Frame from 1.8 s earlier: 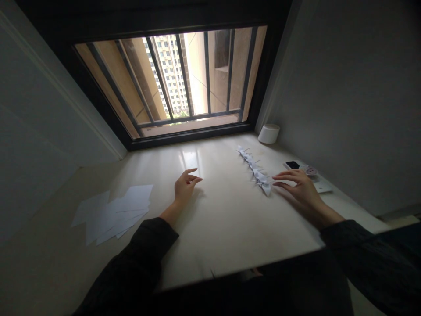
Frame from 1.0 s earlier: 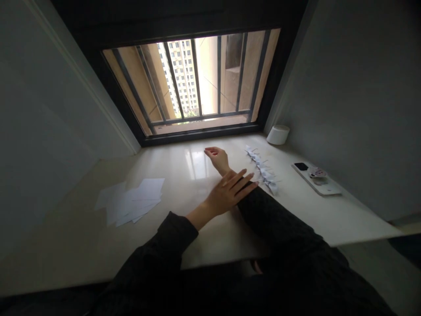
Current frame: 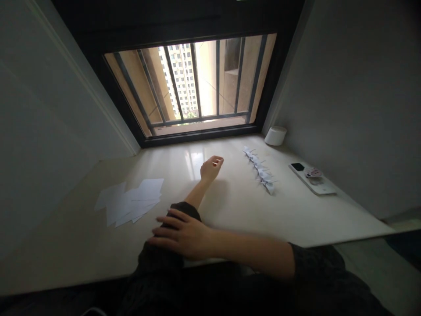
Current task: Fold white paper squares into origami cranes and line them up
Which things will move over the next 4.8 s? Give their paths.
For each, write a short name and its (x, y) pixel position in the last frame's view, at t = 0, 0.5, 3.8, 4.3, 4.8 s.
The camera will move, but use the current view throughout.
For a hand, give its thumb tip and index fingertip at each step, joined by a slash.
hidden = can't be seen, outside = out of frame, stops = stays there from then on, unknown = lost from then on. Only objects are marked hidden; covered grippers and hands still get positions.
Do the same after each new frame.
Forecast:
white smartphone with back grip: (312, 178) (312, 178) hidden hidden (319, 162)
left hand: (222, 160)/(221, 160) (194, 164)/(197, 166) (204, 171)/(206, 173) stops
right hand: (170, 254)/(150, 245) (276, 176)/(284, 161) unknown

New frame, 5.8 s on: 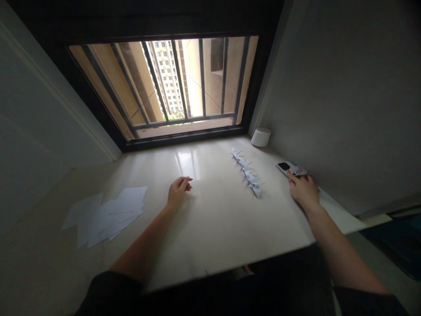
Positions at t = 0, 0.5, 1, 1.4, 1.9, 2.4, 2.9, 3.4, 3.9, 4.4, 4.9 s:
white paper square: (130, 200) (130, 200) (130, 202) (129, 203) (181, 177) (189, 177) (190, 179) (195, 182) (195, 183) stops
left hand: (189, 178)/(193, 181) (139, 188)/(135, 181) (141, 205)/(125, 193) (139, 203)/(128, 197) (180, 172)/(187, 174) (196, 177)/(197, 177) (195, 179)/(196, 178) (195, 179)/(193, 173) (195, 180)/(193, 173) (196, 180)/(195, 174) (194, 179)/(195, 178)
right hand: (288, 182)/(286, 174) (283, 180)/(286, 179) (189, 200)/(183, 193) (192, 198)/(186, 193) (188, 194)/(193, 180) (200, 180)/(201, 182) (200, 180)/(201, 173) (202, 179)/(199, 175) stops

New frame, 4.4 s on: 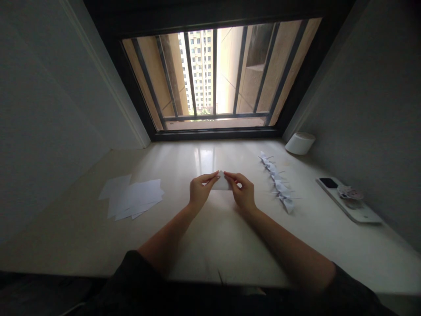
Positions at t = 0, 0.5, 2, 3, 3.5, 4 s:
left hand: (219, 178)/(218, 171) (218, 177)/(217, 175) (219, 178)/(219, 177) (220, 179)/(220, 177) (211, 174)/(212, 175) (211, 174)/(212, 176)
right hand: (229, 177)/(224, 173) (228, 179)/(222, 176) (224, 181)/(223, 180) (224, 181)/(222, 180) (222, 180)/(222, 187) (220, 183)/(222, 188)

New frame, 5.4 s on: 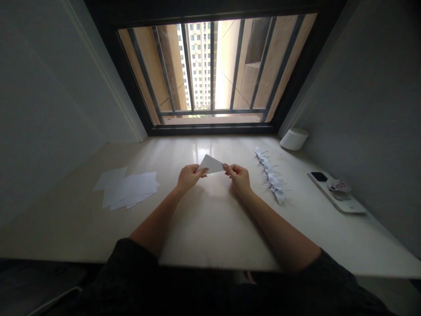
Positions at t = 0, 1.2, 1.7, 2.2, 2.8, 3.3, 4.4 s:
left hand: (209, 169)/(208, 172) (208, 169)/(208, 172) (202, 163)/(204, 170) (196, 162)/(203, 169) (196, 160)/(202, 168) (193, 160)/(201, 166) (203, 166)/(202, 164)
right hand: (225, 165)/(226, 173) (212, 171)/(215, 180) (216, 169)/(217, 177) (217, 167)/(217, 174) (219, 166)/(219, 173) (219, 167)/(219, 174) (213, 173)/(217, 177)

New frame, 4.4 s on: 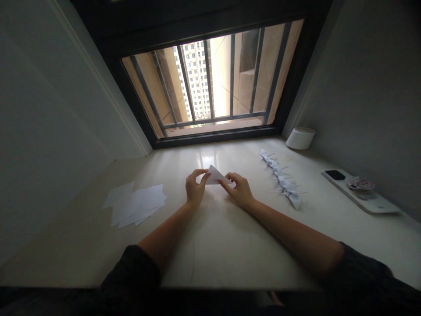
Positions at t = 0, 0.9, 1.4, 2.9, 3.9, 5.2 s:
white paper square: (214, 176) (212, 169) (211, 169) (219, 168) stops
left hand: (209, 174)/(208, 172) (197, 170)/(196, 171) (202, 170)/(201, 173) (202, 171)/(200, 173) (201, 169)/(202, 173) (203, 171)/(205, 174)
right hand: (220, 180)/(225, 185) (226, 174)/(226, 173) (226, 172)/(232, 159) (229, 171)/(229, 174) (229, 171)/(226, 173) (230, 170)/(230, 175)

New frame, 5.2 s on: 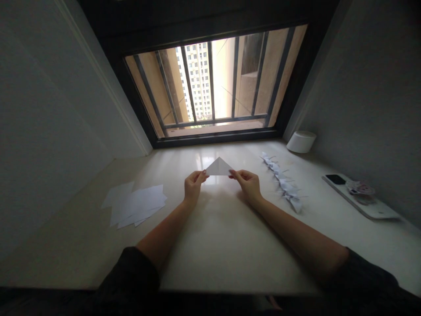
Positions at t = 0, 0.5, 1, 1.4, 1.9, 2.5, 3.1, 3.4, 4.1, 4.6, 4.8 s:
white paper square: (218, 168) (215, 172) (218, 174) (219, 180) (219, 181) (218, 186) (223, 181) (222, 182) (218, 180) (221, 173) (222, 174)
left hand: (205, 172)/(207, 176) (211, 175)/(208, 170) (212, 176)/(211, 172) (217, 179)/(215, 172) (216, 179)/(214, 172) (219, 180)/(219, 181) (216, 177)/(219, 180) (216, 177)/(217, 183) (212, 176)/(211, 183) (224, 184)/(223, 186) (224, 184)/(224, 184)
right hand: (233, 172)/(232, 177) (226, 177)/(227, 171) (227, 177)/(227, 168) (225, 179)/(224, 171) (226, 179)/(224, 171) (225, 180)/(223, 173) (221, 181)/(220, 183) (220, 181)/(219, 186) (221, 182)/(223, 188) (225, 178)/(226, 186) (225, 177)/(227, 184)

